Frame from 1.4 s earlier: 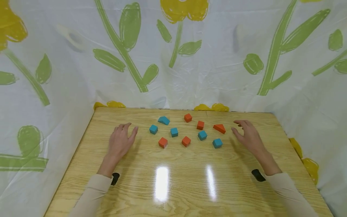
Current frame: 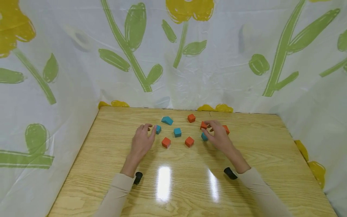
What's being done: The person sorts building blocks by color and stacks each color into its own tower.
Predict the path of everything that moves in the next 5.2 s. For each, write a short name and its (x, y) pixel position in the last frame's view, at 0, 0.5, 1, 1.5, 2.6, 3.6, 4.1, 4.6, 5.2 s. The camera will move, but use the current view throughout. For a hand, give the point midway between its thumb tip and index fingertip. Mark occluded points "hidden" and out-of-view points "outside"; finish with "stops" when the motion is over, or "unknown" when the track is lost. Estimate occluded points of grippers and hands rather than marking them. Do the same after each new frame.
red cube block: (166, 143) (166, 143) (166, 143) (166, 143) (163, 146) (156, 156) stops
left hand: (153, 127) (159, 130) (163, 132) (166, 138) (164, 147) (156, 158) (154, 159) stops
right hand: (202, 127) (190, 129) (179, 132) (168, 142) (162, 148) (155, 159) (155, 157) (169, 147) (184, 144)

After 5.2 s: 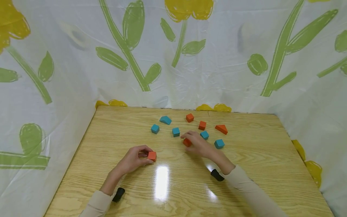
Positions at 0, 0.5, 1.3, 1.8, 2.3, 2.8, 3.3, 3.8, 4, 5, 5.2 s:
red cube block: (187, 142) (185, 144) (172, 149) (163, 154) (159, 155) stops
right hand: (182, 144) (184, 145) (170, 151) (161, 155) (157, 158) (156, 157) (163, 142) (172, 132) (174, 126) (185, 117) (187, 118)

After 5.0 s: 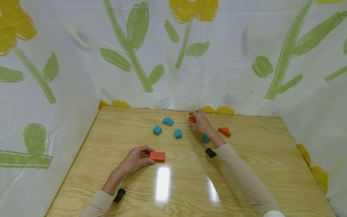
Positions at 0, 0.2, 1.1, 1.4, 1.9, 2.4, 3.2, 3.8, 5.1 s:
red cube block: (192, 119) (192, 119) (191, 121) (188, 123) (181, 130) (174, 136) (162, 148) (154, 153) (153, 153)
right hand: (188, 119) (190, 120) (188, 122) (185, 125) (179, 131) (172, 138) (159, 150) (152, 155) (159, 150)

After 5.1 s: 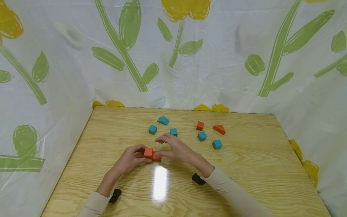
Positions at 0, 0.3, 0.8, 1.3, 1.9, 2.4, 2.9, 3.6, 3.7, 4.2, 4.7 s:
red cube block: (200, 126) (200, 126) (200, 126) (200, 126) (199, 126) (199, 125) (197, 124) (189, 130) (187, 132) (178, 137) (167, 143)
right hand: (155, 149) (160, 145) (170, 139) (183, 132) (195, 126) (197, 125) (194, 123) (186, 131) (185, 133) (175, 139) (165, 145)

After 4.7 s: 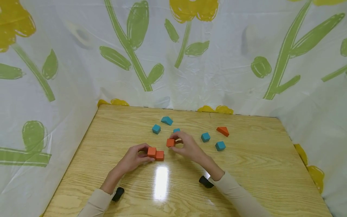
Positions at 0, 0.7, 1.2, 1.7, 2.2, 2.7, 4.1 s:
red cube block: (171, 143) (160, 152) stops
right hand: (168, 145) (158, 153) (157, 154) (166, 146) (179, 140) (192, 135) (221, 128)

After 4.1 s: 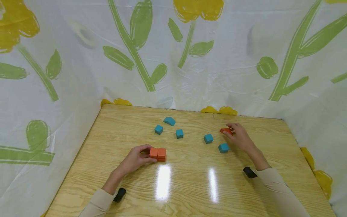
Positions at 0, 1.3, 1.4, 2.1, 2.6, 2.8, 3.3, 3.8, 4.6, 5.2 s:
red triangular block: (226, 131) (216, 129) (215, 129) (199, 131) (187, 134) (181, 136) (168, 142) (161, 148) (158, 151) (159, 150)
right hand: (224, 130) (214, 130) (212, 130) (196, 132) (184, 136) (179, 138) (166, 145) (158, 150) (155, 153) (161, 151)

